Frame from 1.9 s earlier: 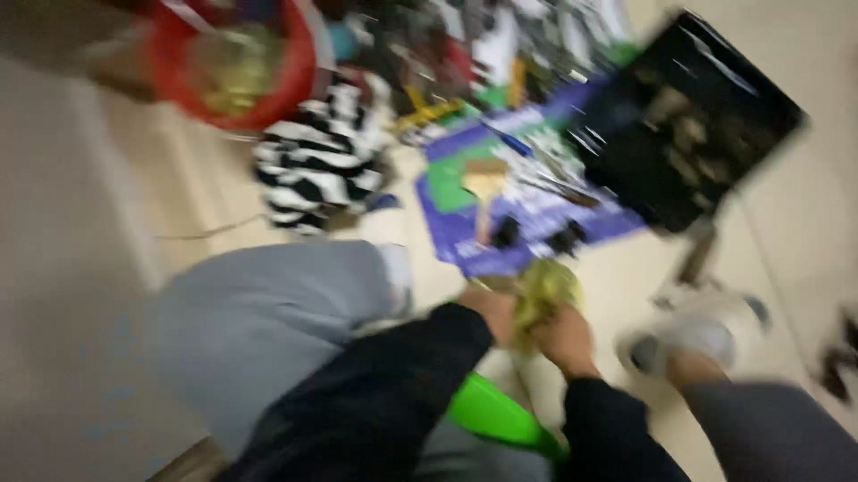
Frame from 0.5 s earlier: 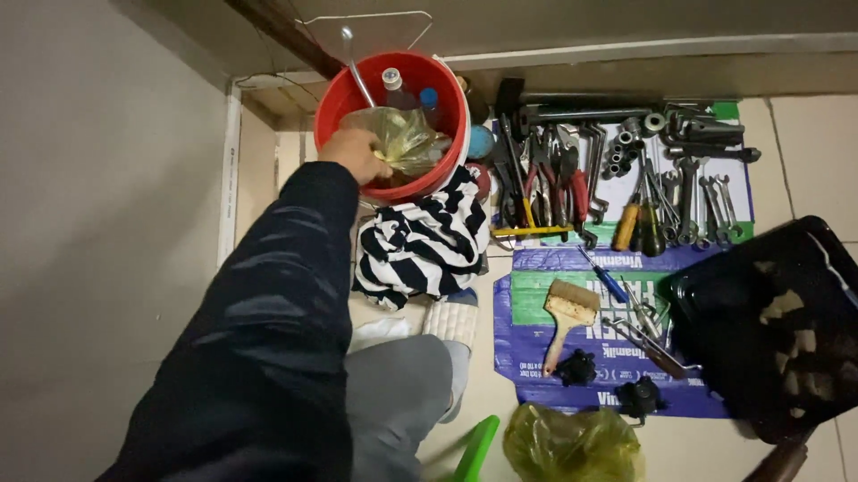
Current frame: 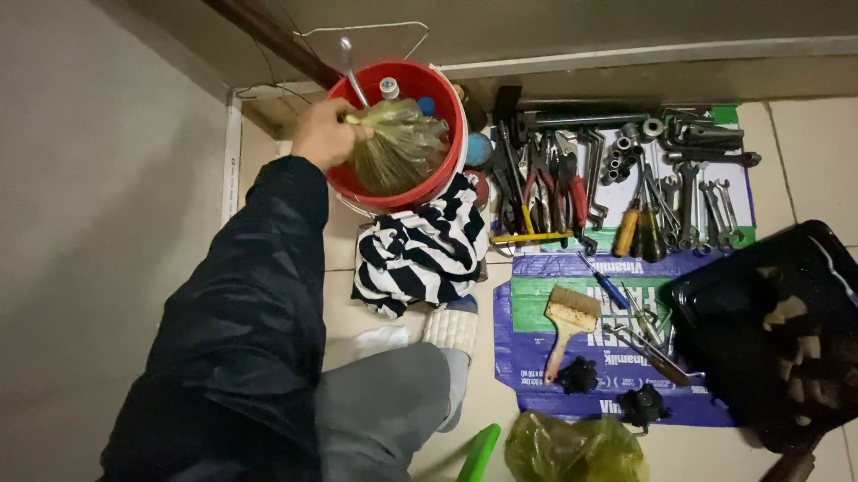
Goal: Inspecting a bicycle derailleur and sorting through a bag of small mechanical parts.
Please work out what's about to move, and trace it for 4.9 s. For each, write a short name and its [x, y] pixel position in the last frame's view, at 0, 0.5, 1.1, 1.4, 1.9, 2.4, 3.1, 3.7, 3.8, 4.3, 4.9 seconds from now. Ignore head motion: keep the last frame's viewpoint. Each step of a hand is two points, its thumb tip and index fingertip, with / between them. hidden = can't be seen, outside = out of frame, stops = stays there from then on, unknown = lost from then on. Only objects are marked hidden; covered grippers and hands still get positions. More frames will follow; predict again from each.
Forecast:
yellow plastic bag of metal parts: [395, 147] [429, 98] [621, 296] [583, 305] [575, 291] [568, 285] [565, 288] [567, 281] [568, 282] stops
left hand: [376, 129]/[360, 118] [413, 64]/[387, 52] [606, 289]/[594, 285] [586, 315]/[573, 314] [565, 290]/[560, 285] [543, 261]/[544, 265] [551, 299]/[550, 298] [553, 305]/[554, 285] [551, 301]/[549, 290] [528, 271]/[526, 263] [536, 265]/[531, 278]

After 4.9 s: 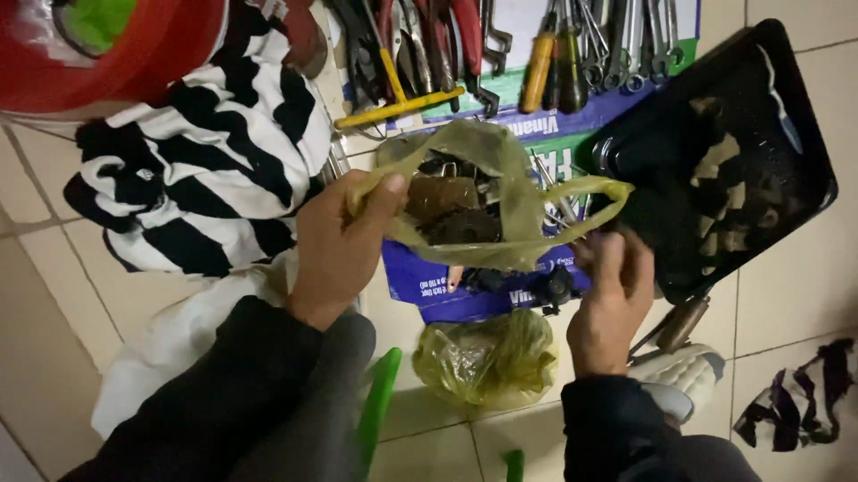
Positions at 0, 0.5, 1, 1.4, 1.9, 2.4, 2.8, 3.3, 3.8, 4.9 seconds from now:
yellow plastic bag of metal parts: [463, 198] [452, 197] [450, 197] [429, 194] [429, 198] [444, 195] [450, 193] [474, 197] [456, 195] [441, 183]
small black mechanical part: [485, 280] [482, 285] [454, 325] [457, 176] [467, 178] [482, 167] hidden hidden hidden hidden
small black mechanical part with round cap: [554, 287] [554, 287] [554, 287] [554, 287] [554, 287] [554, 287] [554, 287] [557, 291] [544, 320] hidden
left hand: [395, 186]/[394, 206] [412, 183]/[393, 171] [394, 196]/[369, 227] [388, 199]/[396, 170] [395, 199]/[396, 220] [409, 192]/[414, 185] [409, 195]/[411, 175] [414, 195]/[411, 219] [402, 195]/[408, 179] [396, 197]/[409, 192]
right hand: [616, 241]/[601, 242] [469, 297]/[495, 272] [450, 359]/[424, 286] [449, 185]/[466, 144] [475, 171]/[489, 147] [472, 171]/[489, 157] [533, 210]/[534, 174] [535, 301]/[584, 272] [546, 331]/[525, 278] [428, 176]/[462, 149]

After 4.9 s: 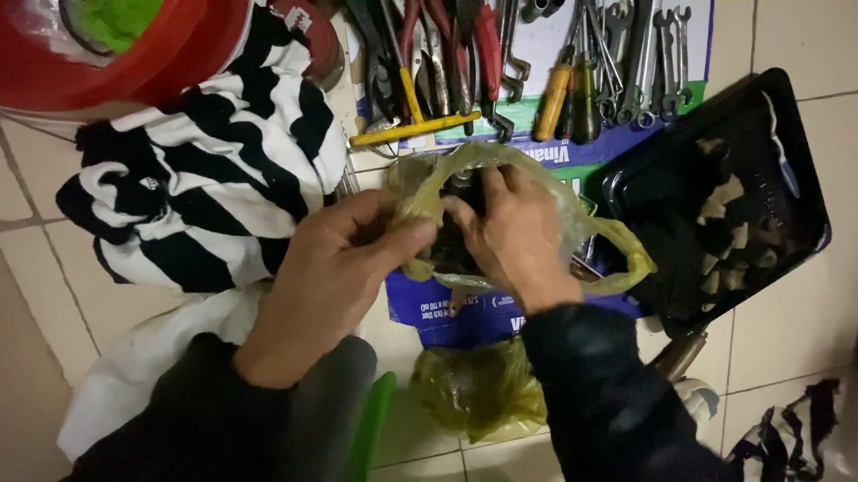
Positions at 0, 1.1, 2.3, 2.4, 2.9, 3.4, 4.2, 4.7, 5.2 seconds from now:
yellow plastic bag of metal parts: [476, 214] [483, 212] [497, 218] [497, 219] [493, 217] [494, 218] [500, 216] [487, 213] [478, 210]
left hand: [430, 226]/[440, 220] [496, 257]/[512, 249] [502, 209]/[511, 213] [507, 210]/[515, 211] [503, 215]/[510, 195] [503, 214]/[512, 197] [485, 200]/[493, 190] [492, 207]/[480, 205] [492, 224]/[483, 221]
right hand: [450, 200]/[484, 174] [478, 316]/[474, 310] [567, 240]/[576, 237] [548, 231]/[556, 233] [543, 233]/[549, 237] [542, 239]/[548, 238] [550, 245]/[570, 227] [521, 199]/[517, 195] [487, 267]/[481, 241]

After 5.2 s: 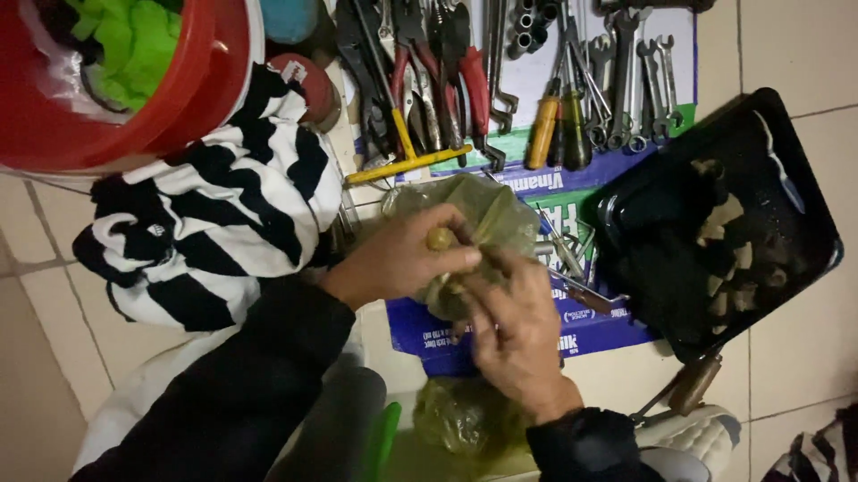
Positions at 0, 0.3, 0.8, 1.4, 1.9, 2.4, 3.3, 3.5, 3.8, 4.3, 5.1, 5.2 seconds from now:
yellow plastic bag of metal parts: [463, 241] [453, 241] [444, 245] [420, 242] [419, 255] [439, 252] [437, 249] [440, 247] [433, 250] [438, 250] [430, 247] [432, 246]
left hand: [476, 255]/[469, 251] [458, 276]/[476, 246] [459, 243]/[454, 243] [432, 282]/[416, 293] [437, 311]/[424, 334] [435, 280]/[436, 289] [470, 266]/[478, 262] [462, 265]/[474, 253] [456, 256]/[471, 251] [452, 240]/[462, 240] [449, 250]/[437, 225] [448, 245]/[440, 227]
right hand: [473, 297]/[465, 271] [471, 291]/[480, 225] [460, 232]/[451, 242] [480, 207]/[483, 207] [503, 211]/[506, 217] [505, 220]/[506, 224] [480, 261]/[466, 243] [486, 269]/[477, 266] [461, 280]/[465, 238] [460, 278]/[462, 277] [456, 268]/[445, 245] [453, 266]/[447, 248]

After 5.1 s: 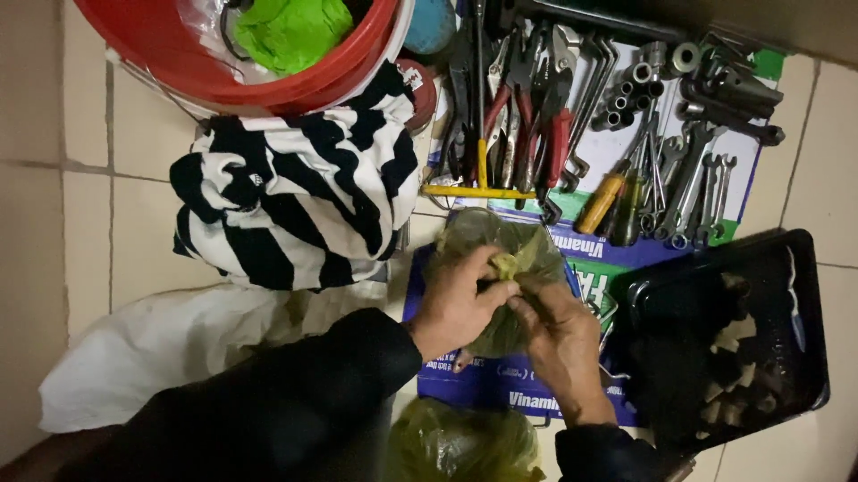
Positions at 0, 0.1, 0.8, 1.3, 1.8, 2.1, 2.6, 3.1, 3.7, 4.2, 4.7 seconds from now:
yellow plastic bag of metal parts: [496, 274] [498, 274] [493, 272] [494, 276] [488, 275] [487, 275] [490, 277] [484, 281] [485, 283] [443, 308] outside
left hand: [515, 284]/[508, 257] [515, 279]/[508, 259] [502, 301]/[520, 265] [512, 316]/[503, 299] [510, 307]/[502, 294] [503, 301]/[500, 297] [482, 315]/[490, 295] [455, 298]/[447, 292] [455, 295]/[459, 299] [445, 323]/[464, 320] outside/[304, 50]
right hand: [514, 302]/[511, 278] [512, 299]/[511, 281] [513, 312]/[504, 289] [516, 306]/[495, 296] [513, 303]/[506, 307] [514, 309]/[507, 315] [529, 291]/[530, 267] [515, 325]/[494, 274] [535, 323]/[507, 274] [464, 272]/[439, 275] outside

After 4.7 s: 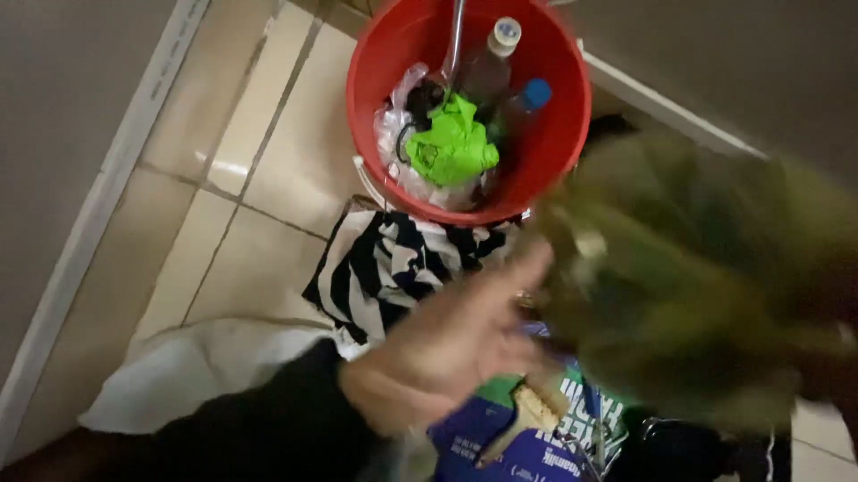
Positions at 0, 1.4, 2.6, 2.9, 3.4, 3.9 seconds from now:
yellow plastic bag of metal parts: [690, 281] [474, 130] [460, 104] [439, 101] [453, 114] [478, 125]
left hand: [537, 246]/[596, 274] [467, 115]/[470, 52] [397, 91]/[396, 46] [395, 87]/[374, 28] [454, 139]/[431, 43] [438, 193]/[445, 137]
right hand: [738, 228]/[737, 209] [519, 167]/[531, 105] [434, 166]/[445, 165] [450, 124]/[445, 102] [460, 79]/[464, 51] [561, 156]/[553, 139]

